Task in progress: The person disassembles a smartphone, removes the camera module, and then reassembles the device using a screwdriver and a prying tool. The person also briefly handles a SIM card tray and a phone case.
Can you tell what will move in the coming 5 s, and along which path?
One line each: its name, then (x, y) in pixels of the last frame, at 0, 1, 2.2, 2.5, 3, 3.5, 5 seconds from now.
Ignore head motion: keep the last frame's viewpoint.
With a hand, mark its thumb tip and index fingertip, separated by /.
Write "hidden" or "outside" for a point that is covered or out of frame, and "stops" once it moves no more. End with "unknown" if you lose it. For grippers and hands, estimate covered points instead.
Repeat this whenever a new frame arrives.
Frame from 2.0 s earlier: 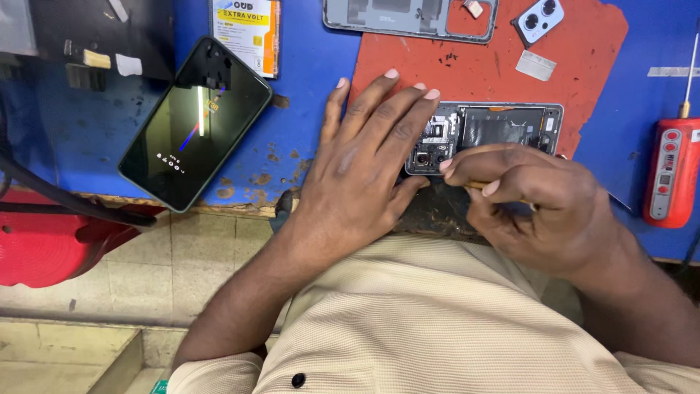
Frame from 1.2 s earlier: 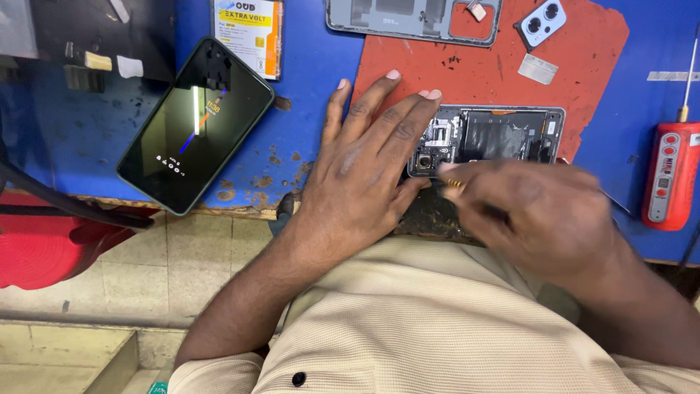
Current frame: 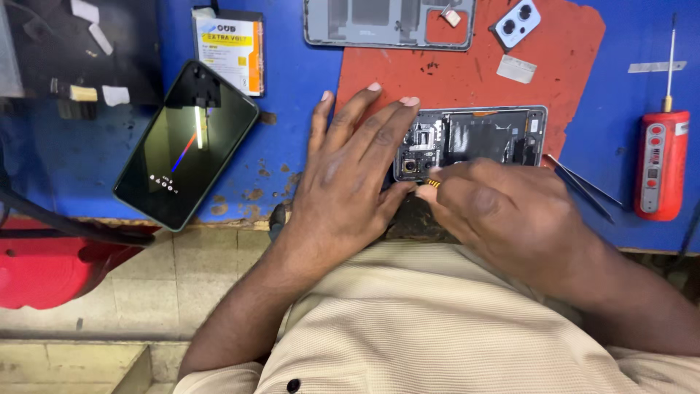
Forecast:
gold precision screwdriver: (440, 185) (557, 10) (570, 64) (626, 54) (599, 60) (589, 31) (500, 147)
light blue dual-lens camera cover: (517, 24) (510, 26) (508, 68) stops
left hand: (408, 190)/(411, 103) (412, 196)/(410, 100) (409, 197)/(414, 106) (410, 200)/(415, 110) (409, 198)/(414, 107) (410, 200)/(412, 108) (410, 179)/(402, 165)
right hand: (426, 205)/(441, 190) (512, 52)/(553, 20) (556, 69)/(547, 28) (590, 62)/(587, 43) (565, 66)/(570, 50) (591, 55)/(591, 41) (496, 145)/(543, 133)

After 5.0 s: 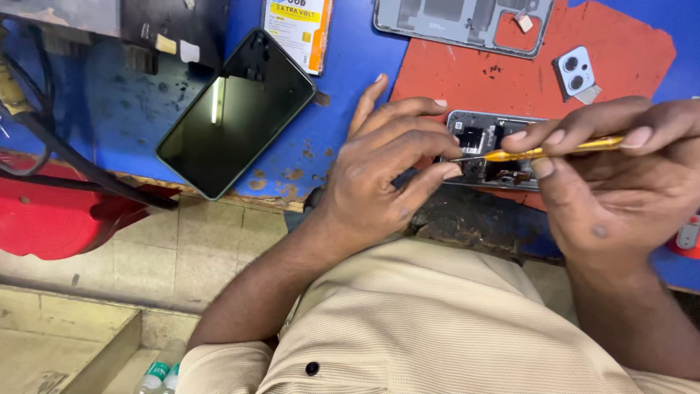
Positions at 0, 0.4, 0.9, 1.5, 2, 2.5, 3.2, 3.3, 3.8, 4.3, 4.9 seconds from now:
gold precision screwdriver: (558, 149) (537, 168) (526, 170) (501, 169) (511, 159) (462, 169) (606, 62) (609, 61) (502, 188) (489, 198) (563, 218)
light blue dual-lens camera cover: (574, 71) (574, 71) (574, 71) (574, 71) (574, 71) (574, 71) (565, 69) (566, 71) (473, 162) (462, 166) (473, 164)
left hand: (455, 172)/(451, 156) (449, 166)/(441, 157) (458, 201)/(475, 110) (449, 187)/(474, 89) (444, 184)/(472, 80) (444, 185)/(470, 85) (451, 191)/(465, 83) (453, 192)/(469, 83) (450, 191)/(475, 87) (449, 190)/(472, 90) (444, 182)/(460, 161)
right hand: (553, 147)/(609, 139) (531, 163)/(601, 164) (504, 171)/(545, 162) (476, 179)/(500, 169) (468, 167)/(493, 155) (462, 181)/(485, 155) (556, 92)/(593, 61) (556, 89)/(593, 58) (484, 186)/(480, 160) (477, 198)/(466, 167) (524, 170)/(523, 155)

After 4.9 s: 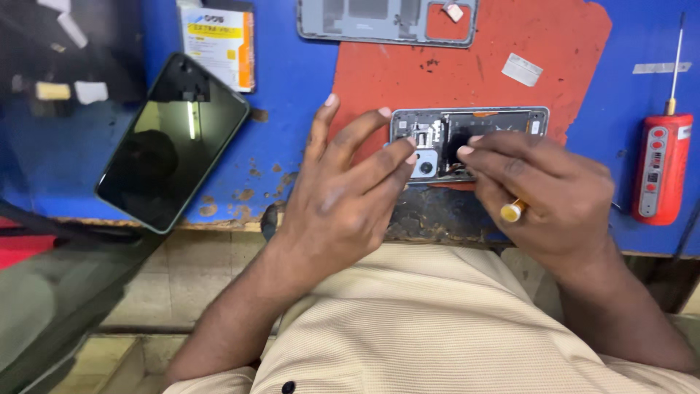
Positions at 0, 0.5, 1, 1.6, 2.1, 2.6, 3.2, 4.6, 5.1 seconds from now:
gold precision screwdriver: (513, 210) (465, 233) (475, 231) (456, 238) (515, 187) (536, 183) (460, 191) hidden hidden
left hand: (396, 185)/(408, 162) (403, 194)/(410, 163) (393, 193)/(417, 160) (400, 181)/(429, 137) (407, 171)/(433, 125) (410, 188)/(420, 123) (405, 181)/(405, 106) (406, 175)/(400, 105) (362, 173)/(348, 91)
right hand: (473, 165)/(467, 151) (443, 193)/(433, 176) (442, 192)/(434, 175) (452, 198)/(426, 179) (469, 167)/(479, 156) (540, 204)/(564, 175) (434, 207)/(472, 192) (419, 200)/(439, 191) (415, 214)/(431, 201)

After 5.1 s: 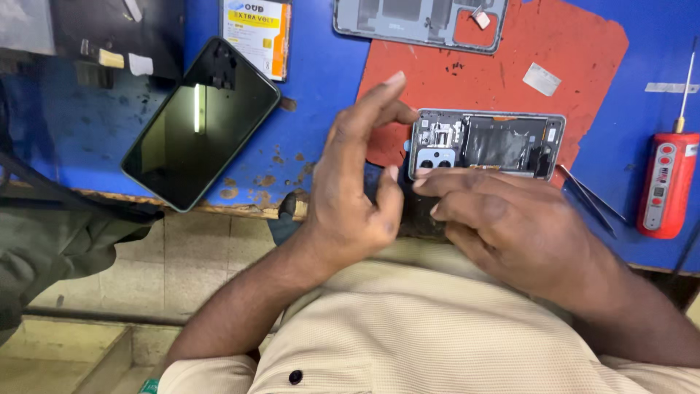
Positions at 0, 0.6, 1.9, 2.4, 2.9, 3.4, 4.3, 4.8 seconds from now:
gold precision screwdriver: hidden (558, 87) (527, 162) (530, 163) (528, 163) (511, 163) (522, 157) (504, 148)
left hand: (389, 169)/(391, 86) (395, 153)/(399, 99) (440, 154)/(433, 146) (442, 159)/(433, 148) (448, 174)/(452, 134) (433, 164)/(451, 125) (431, 159)/(445, 121) (426, 156)/(443, 117)
right hand: (438, 212)/(459, 199) (516, 100)/(584, 76) (490, 159)/(562, 146) (494, 160)/(567, 142) (496, 163)/(544, 143) (492, 160)/(539, 151) (485, 152)/(512, 147) (472, 154)/(520, 128)

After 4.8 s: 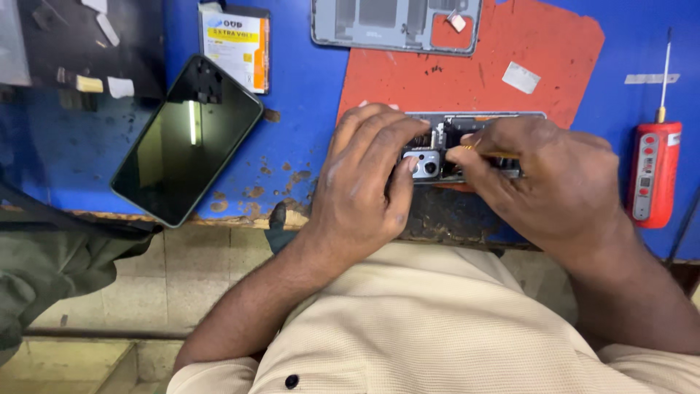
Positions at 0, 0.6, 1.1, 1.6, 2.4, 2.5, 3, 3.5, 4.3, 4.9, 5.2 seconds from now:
gold precision screwdriver: (481, 151) (508, 45) (518, 133) (500, 166) (480, 194) (477, 194) (482, 194) (470, 186) (484, 116) (496, 56) (533, 108)
left hand: (408, 162)/(419, 125) (398, 154)/(403, 125) (423, 158)/(413, 144) (427, 165)/(417, 155) (431, 188)/(444, 119) (432, 188)/(446, 120) (431, 188)/(444, 119) (430, 188)/(445, 115) (430, 187)/(445, 118) (403, 152)/(395, 124) (414, 156)/(406, 121)
right hand: (452, 158)/(495, 132) (481, 60)/(522, 39) (498, 146)/(556, 127) (474, 170)/(528, 158) (462, 190)/(498, 199) (457, 191)/(498, 199) (456, 192)/(507, 200) (467, 204)/(489, 202) (455, 220)/(476, 202) (481, 69)/(519, 51) (506, 118)/(563, 96)

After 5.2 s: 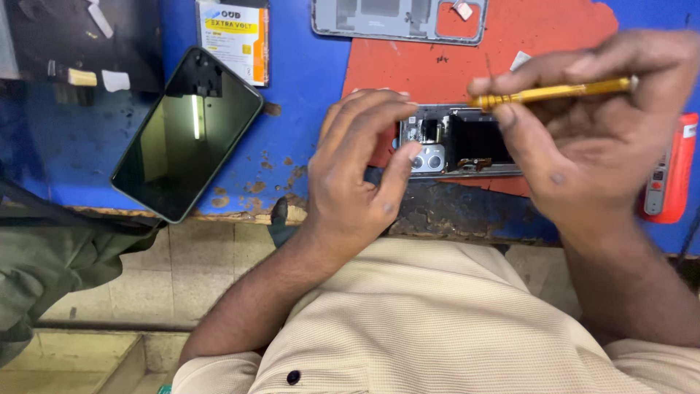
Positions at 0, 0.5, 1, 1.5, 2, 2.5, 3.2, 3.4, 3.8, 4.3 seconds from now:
gold precision screwdriver: (541, 94) (519, 136) (498, 152) (484, 119) (446, 115) (472, 107) (459, 108) (556, 39) (523, 45) (528, 111)
left hand: (416, 146)/(408, 110) (425, 153)/(416, 143) (422, 151)/(413, 145) (400, 146)/(401, 101) (373, 147)/(373, 94) (361, 153)/(373, 94) (361, 156)/(373, 97) (364, 153)/(375, 99) (375, 146)/(383, 103) (424, 153)/(419, 129)
right hand: (513, 105)/(574, 80) (493, 148)/(554, 121) (466, 154)/(531, 132) (449, 116)/(490, 101) (432, 132)/(450, 112) (433, 125)/(448, 112) (434, 120)/(459, 96) (490, 78)/(537, 43) (498, 62)/(549, 37) (496, 125)/(574, 71)

